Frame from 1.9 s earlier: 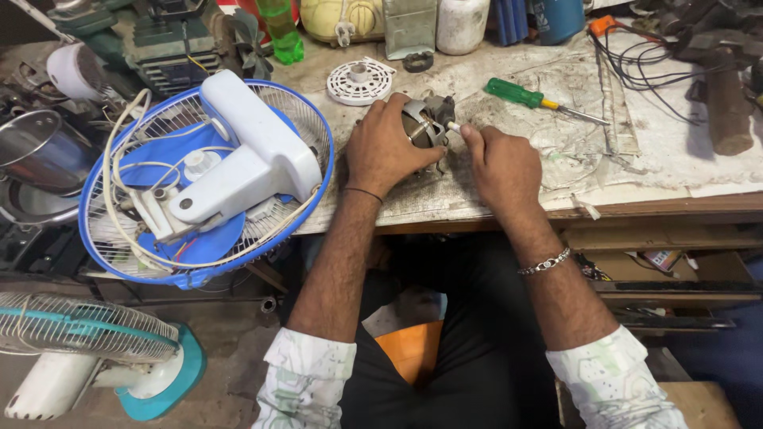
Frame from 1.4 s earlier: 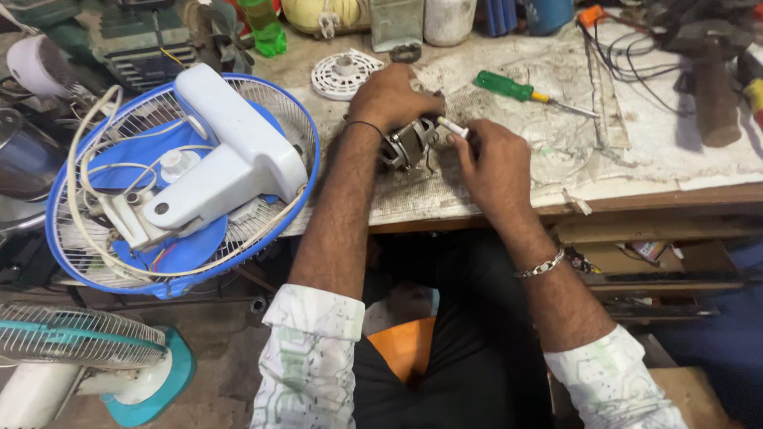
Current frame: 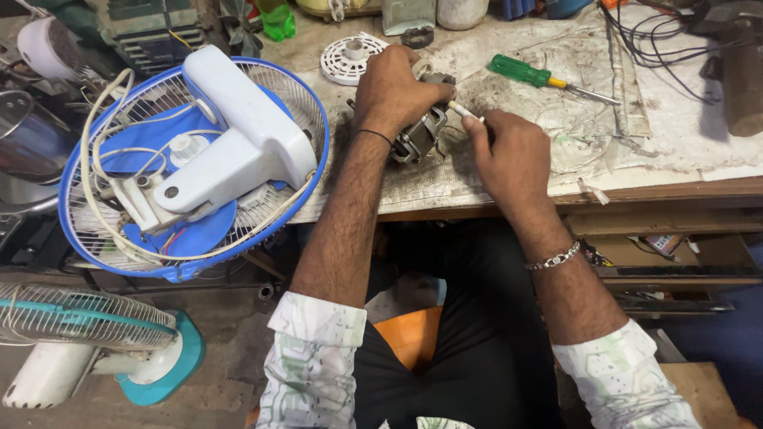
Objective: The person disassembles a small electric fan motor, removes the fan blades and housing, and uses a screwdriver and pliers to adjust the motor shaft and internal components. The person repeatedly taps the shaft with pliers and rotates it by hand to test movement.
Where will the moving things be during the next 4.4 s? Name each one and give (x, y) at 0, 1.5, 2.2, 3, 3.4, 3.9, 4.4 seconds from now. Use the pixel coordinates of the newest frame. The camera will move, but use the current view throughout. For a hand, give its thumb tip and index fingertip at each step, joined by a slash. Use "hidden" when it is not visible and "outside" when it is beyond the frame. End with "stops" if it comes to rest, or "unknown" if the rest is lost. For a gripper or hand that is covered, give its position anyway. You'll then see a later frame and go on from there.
small metal fan motor: (420, 124) (421, 120) (425, 116) (418, 117) (425, 118) (433, 103) (427, 106)
small white plastic knob: (465, 113) (461, 108) (469, 108) (649, 91) (641, 91) stops
green-handled screwdriver: (539, 77) (539, 77) (539, 77) (539, 77) (527, 72) (526, 59) (551, 62)
left hand: (448, 95)/(418, 77) (446, 92)/(414, 85) (448, 91)/(414, 72) (441, 87)/(409, 84) (461, 66)/(423, 38) (458, 129)/(405, 70) (448, 131)/(413, 77)
right hand: (464, 120)/(484, 132) (471, 110)/(478, 129) (469, 114)/(482, 115) (633, 92)/(657, 76) (530, 81)/(536, 64) (533, 68)/(531, 55) (535, 84)/(548, 60)

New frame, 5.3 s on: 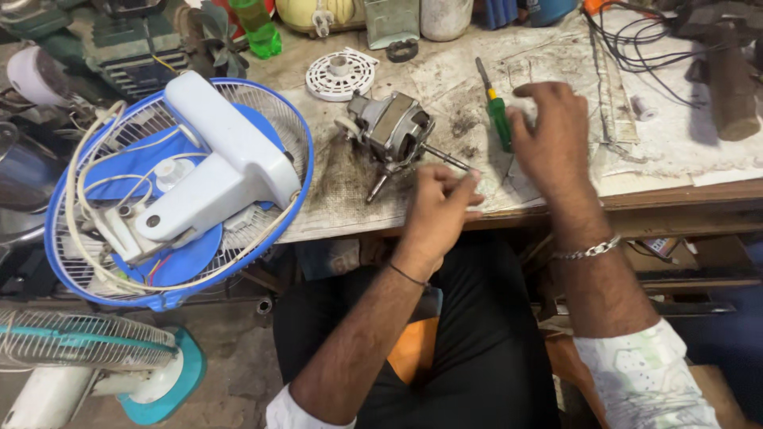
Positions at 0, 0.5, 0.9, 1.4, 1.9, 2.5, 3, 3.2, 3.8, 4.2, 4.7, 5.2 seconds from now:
pliers with yellow and red handles: outside outside outside outside (545, 123) (507, 119) (492, 129) (485, 128) (511, 131) (476, 153) (506, 109) (494, 123)
left hand: (465, 168)/(452, 168) (447, 162)/(448, 157) (455, 178)/(451, 160) (454, 177)/(456, 172) (455, 185)/(468, 182) (449, 178)/(462, 183) (447, 180)/(459, 187) (449, 182)/(461, 187) (455, 188)/(466, 191) (451, 187)/(462, 200) (452, 187)/(459, 201) (457, 189)/(452, 208)
right hand: (510, 111)/(517, 94) (747, 56)/outside (740, 60)/outside outside/(754, 48) (559, 163)/(571, 104) (502, 148)/(488, 114) (493, 161)/(481, 132) (483, 168)/(479, 137) (526, 177)/(512, 144) (507, 167)/(483, 132) (480, 147)/(469, 124) (495, 141)/(498, 121)

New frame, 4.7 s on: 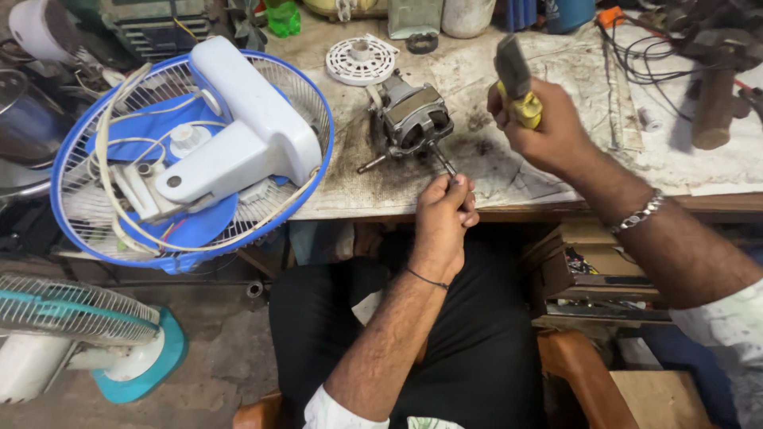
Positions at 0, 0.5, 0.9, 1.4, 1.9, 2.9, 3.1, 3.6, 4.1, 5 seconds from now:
small metal fan motor: (412, 118) (410, 121) (411, 119) (415, 120) (414, 119) (415, 123) (416, 123) (426, 109) (406, 104) (399, 104)
pliers with yellow and red handles: (523, 101) (510, 114) (512, 131) (482, 137) (488, 140) (487, 151) (489, 151) (519, 127) (473, 147) (435, 146)
left hand: (461, 175)/(468, 188) (467, 175)/(461, 194) (459, 181)/(471, 183) (460, 174)/(471, 181) (463, 176)/(473, 180) (467, 183)/(477, 191) (467, 184)/(476, 193) (441, 175)/(451, 177) (422, 175)/(423, 195) (389, 183)/(377, 190)
right hand: (493, 137)/(484, 114) (508, 133)/(512, 114) (525, 146)/(523, 122) (491, 153)/(488, 124) (505, 147)/(498, 121) (506, 156)/(498, 132) (507, 156)/(492, 131) (523, 157)/(533, 132) (498, 181)/(489, 131) (464, 164)/(469, 163)

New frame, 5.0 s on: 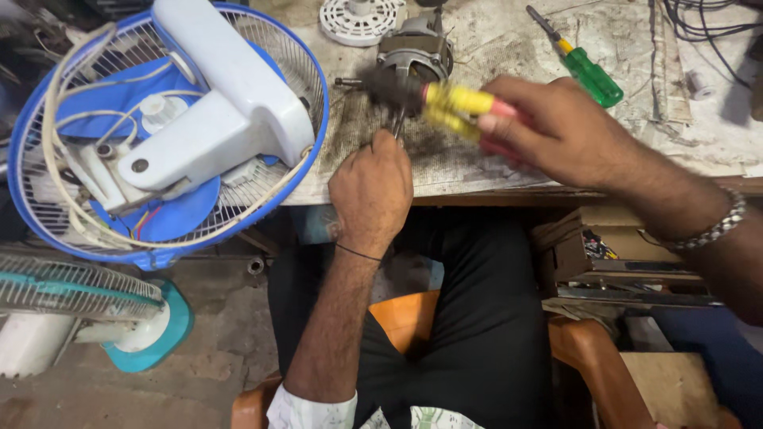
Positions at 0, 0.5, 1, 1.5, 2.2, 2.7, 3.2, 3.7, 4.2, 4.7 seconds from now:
pliers with yellow and red handles: (451, 104) (459, 120) (457, 125) (462, 114) (495, 79) (525, 103) (465, 126) (457, 126) (462, 120) (498, 111)
left hand: (401, 145)/(389, 152) (403, 145)/(391, 151) (407, 145)/(395, 153) (410, 145)/(398, 153) (408, 139)/(398, 150) (409, 137)/(401, 152) (407, 138)/(401, 148) (414, 132)/(407, 150) (418, 131)/(411, 144) (419, 140)/(404, 155)
right hand: (481, 122)/(486, 122) (488, 131)/(498, 128) (488, 125)/(505, 128) (484, 131)/(500, 131) (523, 109)/(523, 115) (532, 147)/(555, 132) (490, 173)/(495, 149) (506, 167)/(484, 139) (519, 158)/(483, 129) (520, 152)/(534, 136)

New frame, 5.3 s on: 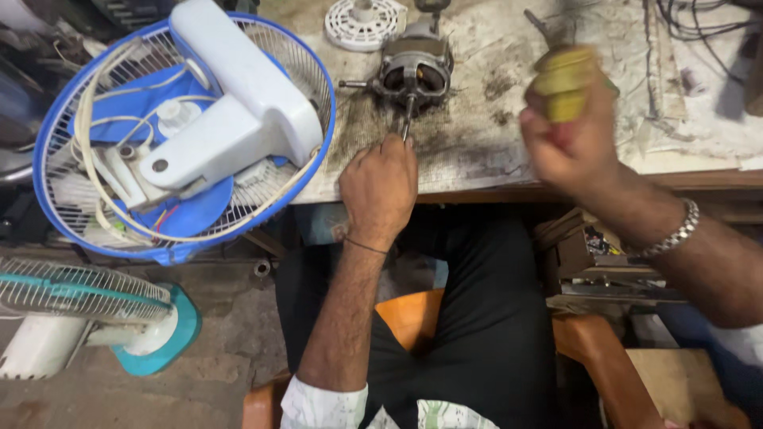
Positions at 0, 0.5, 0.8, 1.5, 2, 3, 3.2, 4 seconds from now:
pliers with yellow and red handles: (563, 79) (469, 101) (468, 110) (458, 128) (479, 96) (467, 112) (462, 132) (467, 124)
right hand: (518, 112)/(524, 85) (505, 135)/(497, 98) (499, 140)/(493, 106) (503, 155)/(480, 116) (503, 124)/(483, 103) (498, 130)/(479, 104) (503, 140)/(486, 116) (492, 146)/(482, 122)

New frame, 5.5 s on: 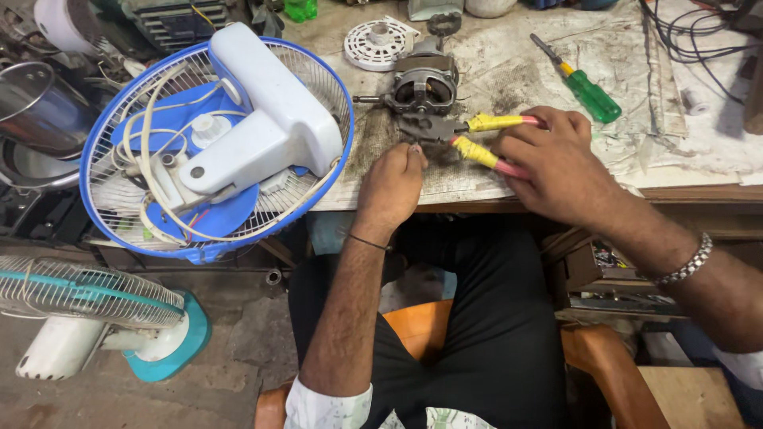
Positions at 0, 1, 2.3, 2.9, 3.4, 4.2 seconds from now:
pliers with yellow and red handles: (473, 136) (468, 128) (482, 134) (479, 141) (477, 137) (492, 135)
left hand: (416, 149)/(419, 162) (422, 136)/(421, 150) (468, 98)/(448, 42) (458, 102)/(448, 48) (461, 101)/(447, 54) (461, 93)/(436, 50)
right hand: (502, 178)/(496, 153) (536, 158)/(495, 108) (531, 166)/(521, 127) (528, 168)/(520, 120) (519, 164)/(508, 114) (540, 155)/(514, 116)

